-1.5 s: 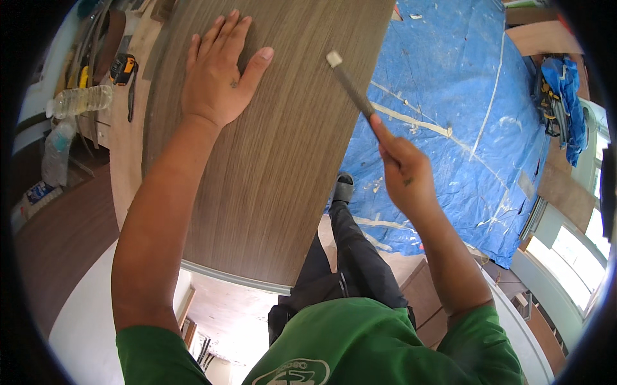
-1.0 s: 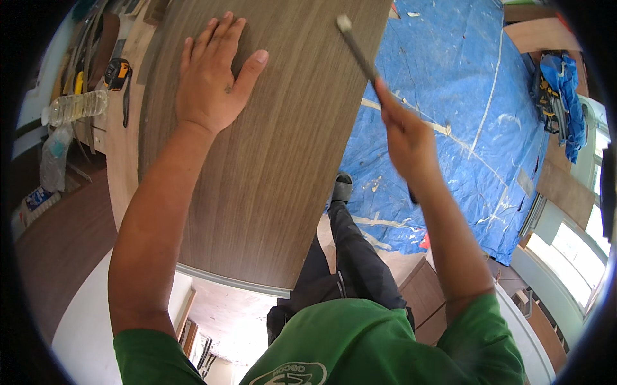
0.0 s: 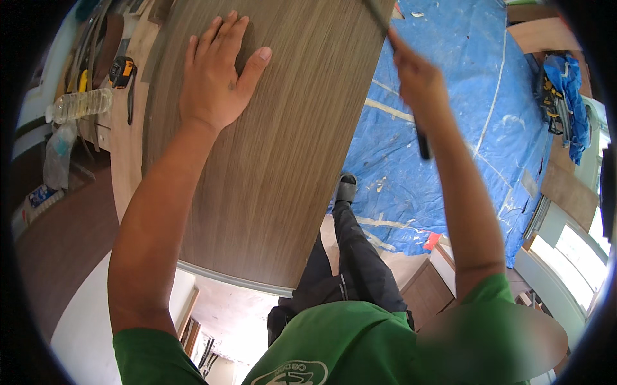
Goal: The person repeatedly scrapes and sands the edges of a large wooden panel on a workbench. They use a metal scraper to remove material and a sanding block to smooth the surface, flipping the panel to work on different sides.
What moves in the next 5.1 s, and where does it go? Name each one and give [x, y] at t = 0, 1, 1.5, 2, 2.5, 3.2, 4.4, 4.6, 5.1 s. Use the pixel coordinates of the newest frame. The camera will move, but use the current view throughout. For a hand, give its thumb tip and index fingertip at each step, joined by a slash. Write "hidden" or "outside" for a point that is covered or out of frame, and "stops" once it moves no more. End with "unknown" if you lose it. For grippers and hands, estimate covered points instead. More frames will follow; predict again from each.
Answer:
metal file with black handle: [401, 54] [361, 212] [357, 151] [355, 160] [358, 143] [364, 216] [356, 139] [361, 190] [361, 164]
right hand: [400, 57]/[392, 35] [360, 216]/[360, 229] [353, 161]/[358, 182] [354, 170]/[359, 192] [356, 141]/[360, 170] [361, 207]/[362, 223] [352, 135]/[360, 160] [360, 187]/[362, 207] [359, 166]/[363, 185]

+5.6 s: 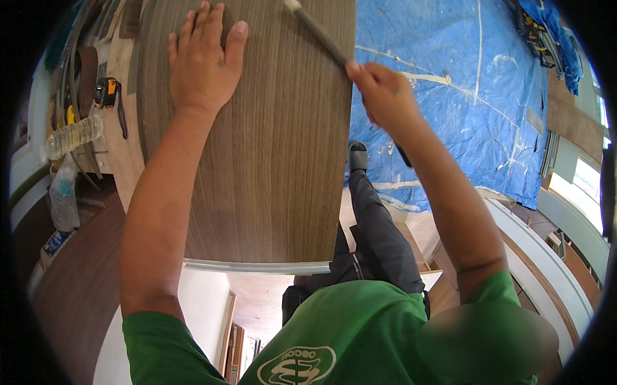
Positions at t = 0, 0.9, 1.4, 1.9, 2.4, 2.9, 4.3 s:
metal file with black handle: [355, 71] [357, 70] [358, 48] [361, 75] [363, 105] [392, 56] [359, 77]
right hand: [350, 64]/[360, 90] [354, 66]/[365, 94] [353, 46]/[362, 78] [356, 68]/[364, 93] [358, 100]/[367, 126] [381, 34]/[382, 64] [363, 101]/[353, 67]

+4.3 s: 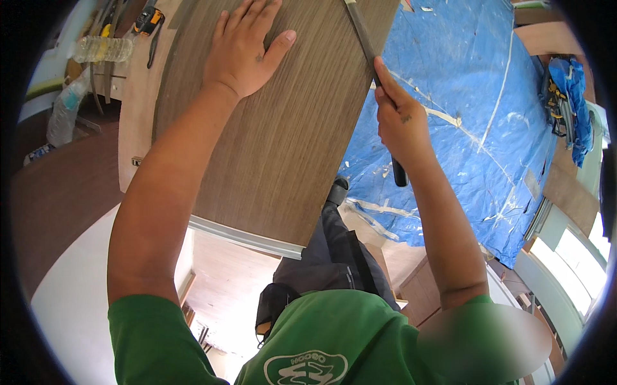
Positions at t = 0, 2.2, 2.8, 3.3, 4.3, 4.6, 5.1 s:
metal file with black handle: [380, 79] [388, 83] [427, 192] [421, 214] [437, 237] [439, 257] [446, 283]
left hand: [285, 33]/[269, 0] [281, 39]/[270, 5] [343, 46]/outside [362, 103]/[379, 48] [369, 241]/[376, 221] [411, 249]/[432, 237] [403, 242]/[434, 225]
right hand: [377, 100]/[377, 69] [386, 107]/[382, 79] [416, 189]/[412, 183] [412, 216]/[408, 209] [433, 239]/[425, 233] [430, 269]/[427, 261] [442, 293]/[437, 285]

